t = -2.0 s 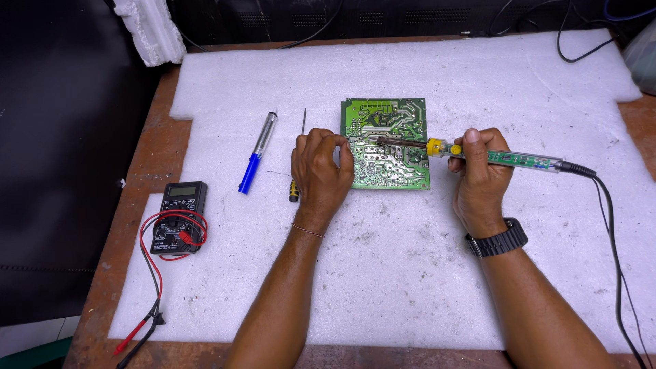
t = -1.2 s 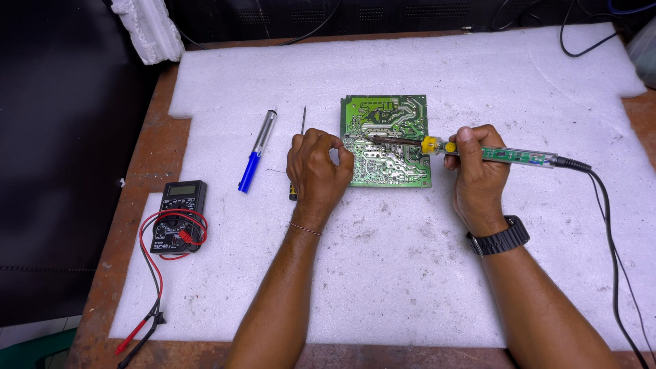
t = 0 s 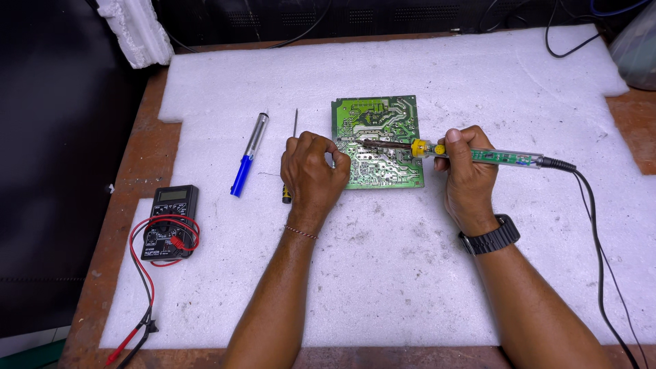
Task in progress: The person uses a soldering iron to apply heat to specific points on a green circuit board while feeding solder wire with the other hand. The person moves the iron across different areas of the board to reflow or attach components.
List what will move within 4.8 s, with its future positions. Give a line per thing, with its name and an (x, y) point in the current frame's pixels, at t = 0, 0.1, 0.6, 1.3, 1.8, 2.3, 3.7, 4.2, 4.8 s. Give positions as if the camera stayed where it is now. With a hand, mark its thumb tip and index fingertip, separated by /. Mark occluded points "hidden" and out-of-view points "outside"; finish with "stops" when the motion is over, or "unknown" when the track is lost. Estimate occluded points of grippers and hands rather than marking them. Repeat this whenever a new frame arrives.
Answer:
left hand: (334, 158)/(334, 156) (333, 158)/(333, 156) (338, 161)/(336, 159) (341, 163)/(339, 161) (325, 148)/(326, 148) (329, 145)/(330, 147) (334, 148)/(336, 149) stops
right hand: (453, 130)/(448, 145) (454, 130)/(449, 145) (454, 129)/(449, 146) (455, 128)/(452, 148) (474, 126)/(465, 141) (456, 125)/(443, 134) (454, 126)/(440, 139) stops

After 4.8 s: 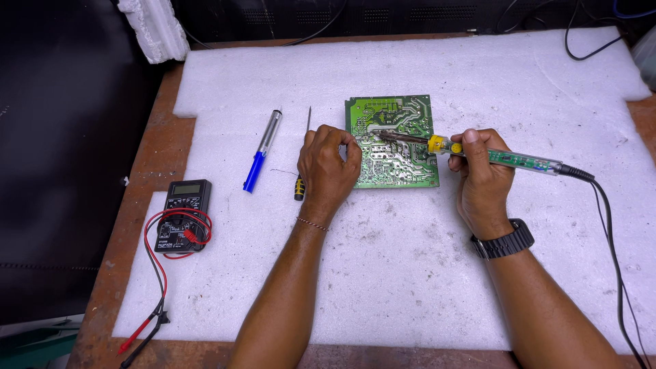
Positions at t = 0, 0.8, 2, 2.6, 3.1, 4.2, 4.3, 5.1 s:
soldering iron with clear handle: (493, 157) (488, 160) (480, 169) (483, 167) (480, 171) (498, 162) (496, 162) (486, 161)
right hand: (471, 129)/(458, 141) (463, 133)/(452, 147) (457, 140)/(445, 153) (462, 138)/(449, 152) (456, 141)/(443, 155) (483, 132)/(465, 145) (479, 132)/(463, 146) (465, 133)/(450, 146)

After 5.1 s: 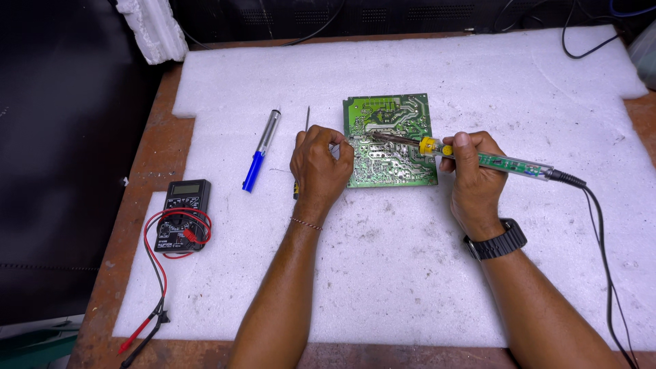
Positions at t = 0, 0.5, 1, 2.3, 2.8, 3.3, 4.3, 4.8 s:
left hand: (341, 146)/(342, 148) (344, 151)/(346, 152) (339, 152)/(341, 155) (341, 155)/(340, 158) stops
right hand: (462, 132)/(447, 145) (458, 137)/(446, 149) (452, 137)/(452, 149) (451, 138)/(448, 151) (451, 138)/(447, 150) (446, 138)/(444, 151) (453, 135)/(451, 149) (451, 136)/(447, 150)

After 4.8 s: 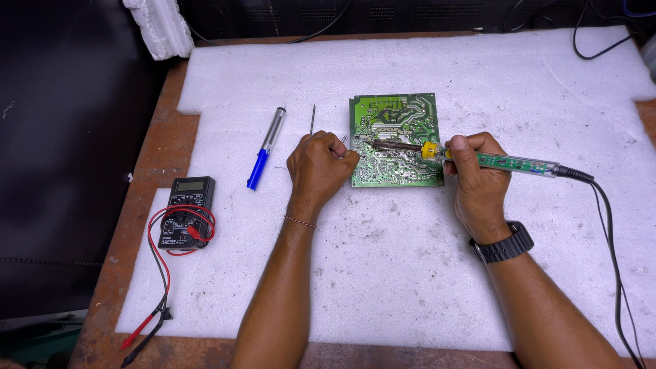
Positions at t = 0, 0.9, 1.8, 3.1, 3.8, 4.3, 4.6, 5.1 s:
left hand: (347, 156)/(345, 160) (349, 157)/(347, 161) (350, 155)/(348, 161) (348, 146)/(353, 152) (343, 145)/(344, 151) stops

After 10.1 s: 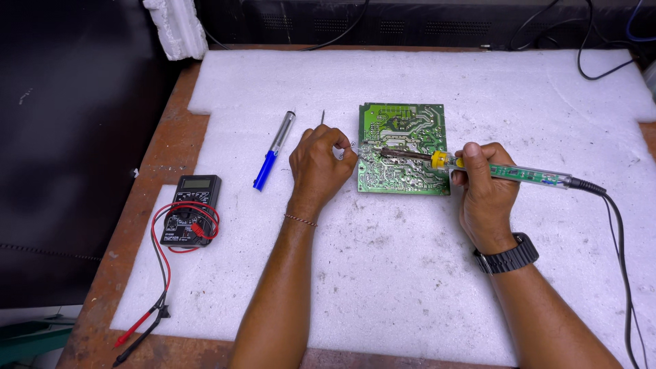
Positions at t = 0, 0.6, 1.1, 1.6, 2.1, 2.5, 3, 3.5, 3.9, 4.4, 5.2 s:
soldering iron with clear handle: (496, 171) (497, 171) (499, 169) (492, 171) (492, 172) (509, 169) (534, 165) (525, 166) stops
thin solder wire: (356, 149) (357, 149) (359, 149) (358, 146) (357, 146) (366, 154) (380, 155) stops
left hand: (345, 153)/(347, 152) (346, 154)/(347, 155) (346, 152)/(348, 151) (347, 151)/(348, 149) (346, 151)/(347, 150) (355, 159)/(356, 159) (371, 157)/(368, 159) stops
right hand: (471, 143)/(466, 161) (472, 143)/(467, 159) (475, 142)/(469, 158) (467, 144)/(464, 159) (466, 147)/(463, 162) (489, 140)/(480, 156) (518, 134)/(511, 161) (504, 137)/(500, 164) (499, 139)/(497, 164) (497, 141)/(495, 166) (502, 139)/(500, 165)

